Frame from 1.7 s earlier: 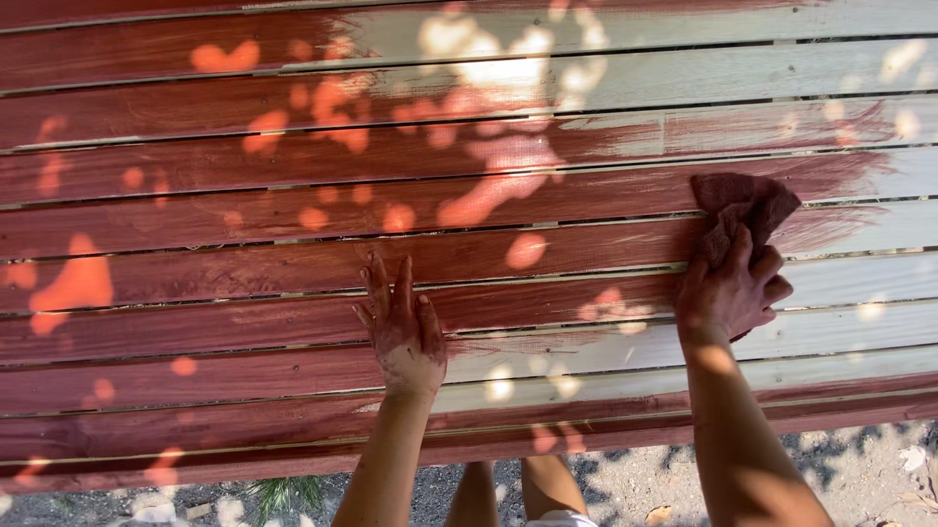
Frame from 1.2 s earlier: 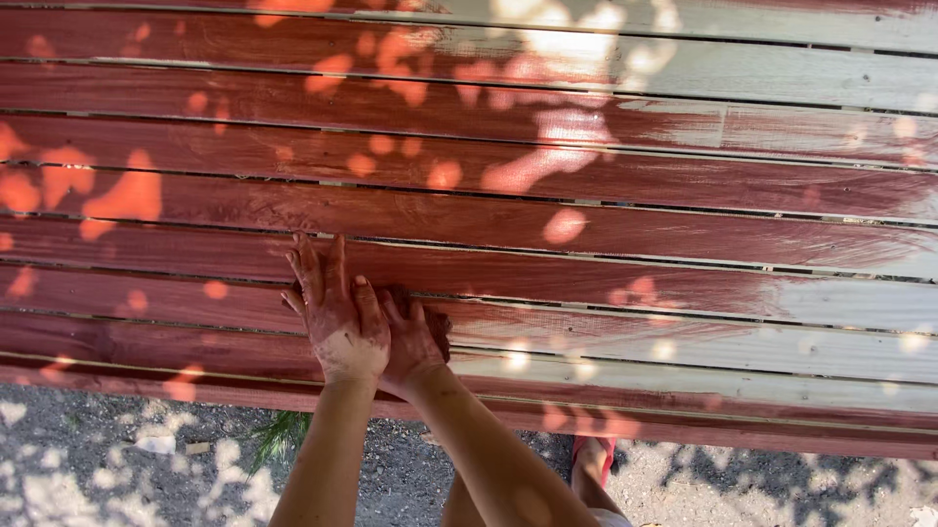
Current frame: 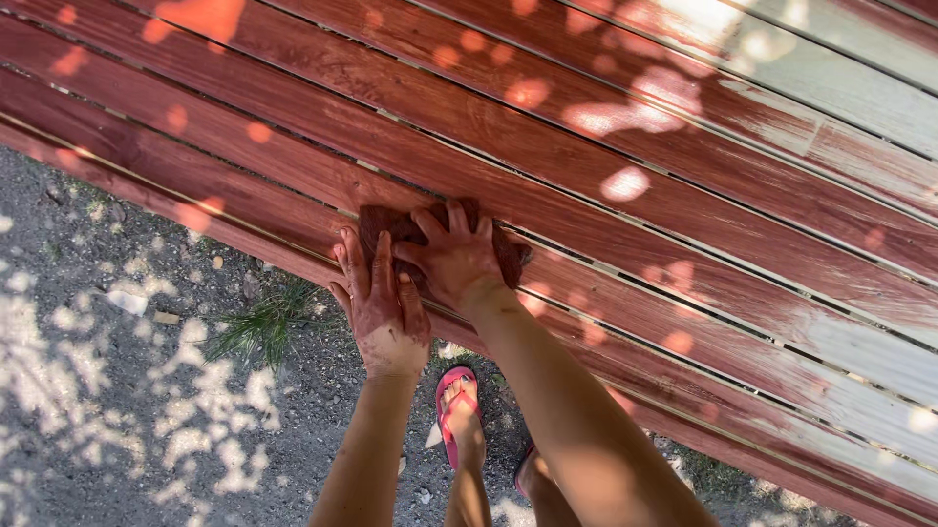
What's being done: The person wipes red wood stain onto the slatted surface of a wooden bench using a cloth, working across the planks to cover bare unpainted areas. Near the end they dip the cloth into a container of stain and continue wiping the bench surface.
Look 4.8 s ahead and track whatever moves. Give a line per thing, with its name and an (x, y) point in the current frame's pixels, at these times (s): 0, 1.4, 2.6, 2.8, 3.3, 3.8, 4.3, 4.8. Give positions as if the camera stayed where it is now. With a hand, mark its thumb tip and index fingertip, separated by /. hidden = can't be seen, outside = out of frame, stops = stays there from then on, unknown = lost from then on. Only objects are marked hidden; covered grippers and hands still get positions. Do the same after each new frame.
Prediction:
red-stained cloth: (437, 239) (325, 196) (751, 405) (778, 413) (594, 292) (801, 399) (529, 240) (783, 354)
left hand: (402, 274)/(382, 232) (278, 236)/(249, 195) (518, 303)/(507, 253) (544, 307)/(526, 257) (534, 304)/(507, 260) (548, 304)/(518, 259) (531, 313)/(487, 269) (537, 307)/(500, 260)
right hand: (416, 271)/(396, 253) (335, 239)/(291, 210) (754, 460)/(735, 429) (771, 461)/(752, 435) (547, 323)/(535, 303) (792, 417)/(789, 398) (499, 244)/(481, 232) (786, 373)/(788, 351)

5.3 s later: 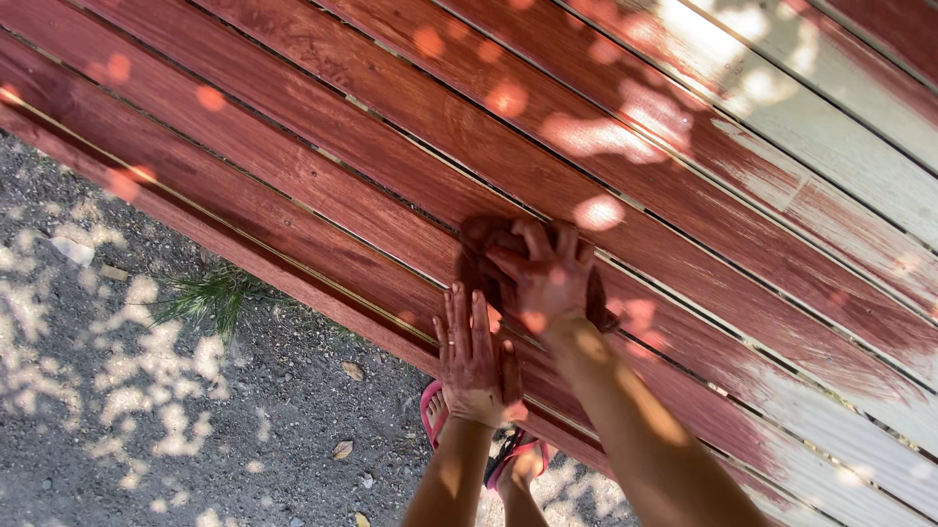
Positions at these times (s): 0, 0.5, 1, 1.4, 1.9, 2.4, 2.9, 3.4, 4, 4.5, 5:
red-stained cloth: (525, 266) (454, 267) (509, 286) (383, 248) (615, 386) outside (752, 440) (927, 518) (768, 401) (866, 442) (800, 374)
left hand: (501, 340)/(470, 289) (389, 310)/(331, 268) (387, 258)/(336, 217) (292, 282)/(258, 233) (502, 352)/(470, 298) (673, 417)/(674, 369) (650, 418)/(657, 370) (642, 421)/(639, 372) (632, 417)/(626, 369) (643, 417)/(642, 368) (653, 423)/(651, 376)
right hand: (512, 265)/(486, 246) (458, 288)/(426, 271) (504, 330)/(474, 289) (351, 280)/(324, 264) (601, 434)/(562, 398) outside (708, 440)/(745, 417) (909, 517)/(935, 509) (731, 411)/(755, 384) (864, 472)/(900, 457) (727, 380)/(792, 357)

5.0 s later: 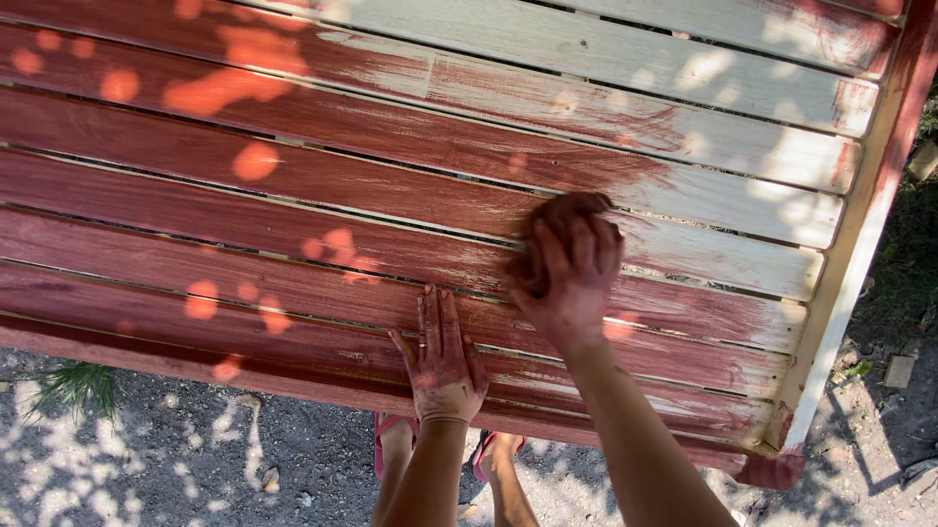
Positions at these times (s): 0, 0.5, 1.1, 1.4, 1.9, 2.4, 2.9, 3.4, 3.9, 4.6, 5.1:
red-stained cloth: (560, 237) (652, 259) (562, 324) (396, 291) (729, 367) (467, 300) (645, 355) (529, 375) (708, 410) (431, 244) (620, 312)
left hand: (461, 337)/(439, 292) (447, 333)/(423, 289) (427, 331)/(393, 287) (319, 334)/(277, 294) (394, 335)/(375, 286) (386, 340)/(361, 297) (400, 348)/(377, 292) (387, 346)/(369, 292) (400, 348)/(379, 292) (294, 266)/(241, 229) (279, 243)/(238, 212)
right hand: (507, 269)/(541, 223) (634, 292)/(638, 250) (500, 327)/(511, 286) (343, 318)/(315, 290) (698, 367)/(709, 348) (425, 313)/(437, 283) (609, 358)/(662, 335) (509, 401)/(491, 389) (661, 418)/(661, 403) (386, 249)/(385, 233) (588, 292)/(596, 283)

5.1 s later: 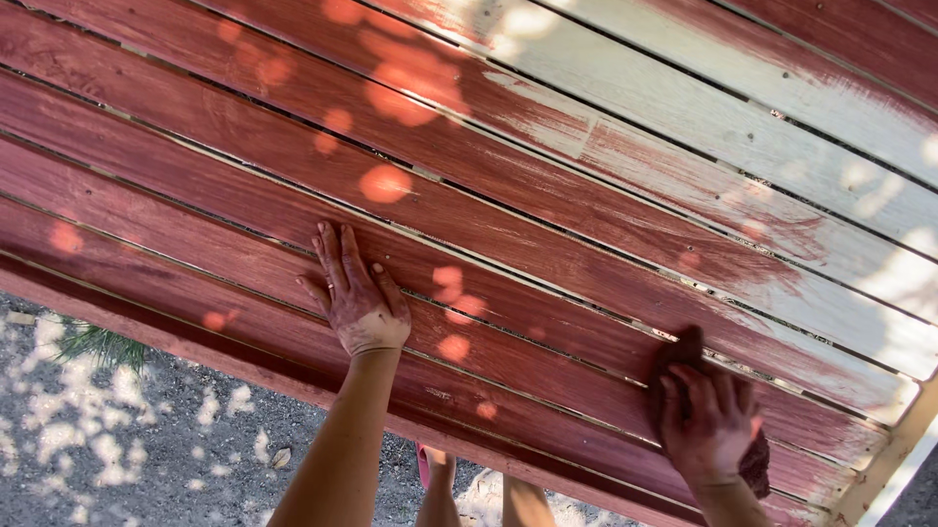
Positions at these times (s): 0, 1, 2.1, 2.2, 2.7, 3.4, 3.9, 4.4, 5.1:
red-stained cloth: (701, 403) (619, 293) (647, 280) (576, 248) (459, 203) (207, 73) (322, 142) (650, 302) (427, 170)
left hand: (375, 267)/(340, 228) (379, 268)/(343, 225) (377, 269)/(343, 220) (380, 272)/(345, 222) (345, 254)/(308, 214) (185, 182)/(123, 153) (169, 180)/(110, 149) (249, 132)/(204, 93) (276, 141)/(229, 99)
right hand: (669, 373)/(678, 367) (551, 286)/(529, 271) (557, 290)/(543, 267) (502, 258)/(476, 240) (413, 223)/(402, 210) (93, 87)/(73, 69) (286, 167)/(262, 158) (623, 329)/(602, 303) (339, 146)/(324, 135)

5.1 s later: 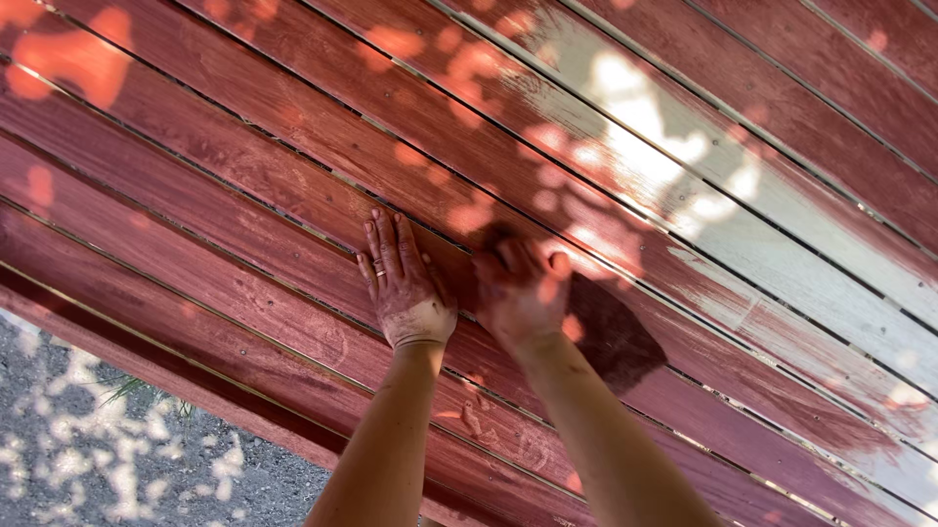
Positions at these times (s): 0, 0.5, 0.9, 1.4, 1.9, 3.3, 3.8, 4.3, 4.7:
red-stained cloth: (579, 310) (606, 358) (712, 442) (785, 506) (835, 508) (713, 378) (811, 418) (647, 360) (809, 415)
left hand: (428, 253)/(392, 210) (421, 253)/(393, 207) (639, 370)/(646, 323) (676, 411)/(695, 367) (664, 408)/(683, 366) (694, 369)/(735, 330) (831, 448)/(840, 407) (660, 320)/(624, 287) (823, 431)/(817, 388)
right hand: (492, 270)/(481, 259) (560, 322)/(568, 314) (685, 399)/(690, 399) (799, 472)/(813, 465) (813, 485)/(857, 463) (809, 442)/(840, 409) (808, 441)/(850, 420) (808, 440)/(843, 417) (786, 436)/(830, 419)

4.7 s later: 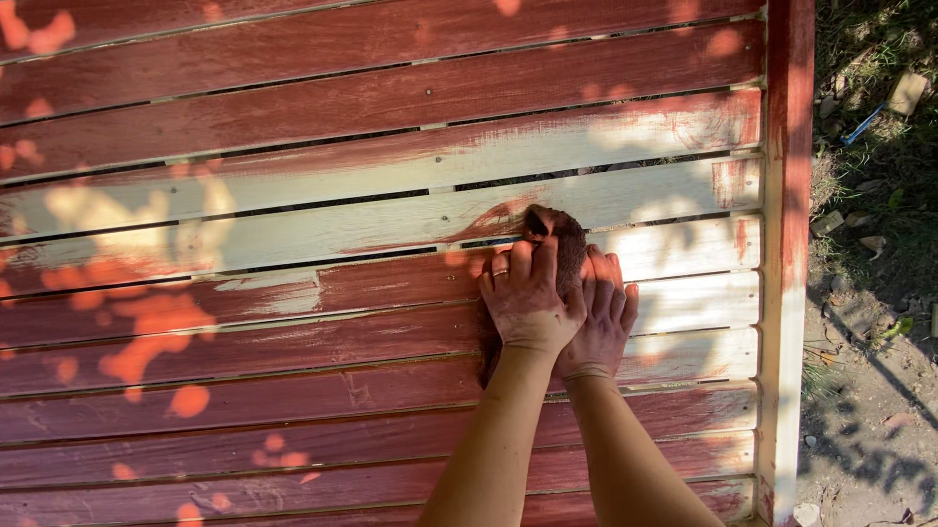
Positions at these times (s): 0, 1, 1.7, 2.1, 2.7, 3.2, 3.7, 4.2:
red-stained cloth: (539, 271) (470, 279) (231, 314) (375, 316) (312, 304) (204, 335) (366, 273) (243, 319)
left hand: (560, 277)/(531, 242) (532, 270)/(501, 238) (237, 295)/(202, 280) (404, 323)/(386, 286) (363, 286)/(342, 262) (185, 302)/(164, 294) (406, 270)/(391, 256) (258, 297)/(236, 281)
right hand: (552, 299)/(582, 255) (576, 288)/(596, 242) (402, 252)/(391, 208) (423, 251)/(406, 213) (416, 255)/(407, 216) (424, 258)/(410, 217) (419, 247)/(414, 212) (425, 253)/(415, 213)

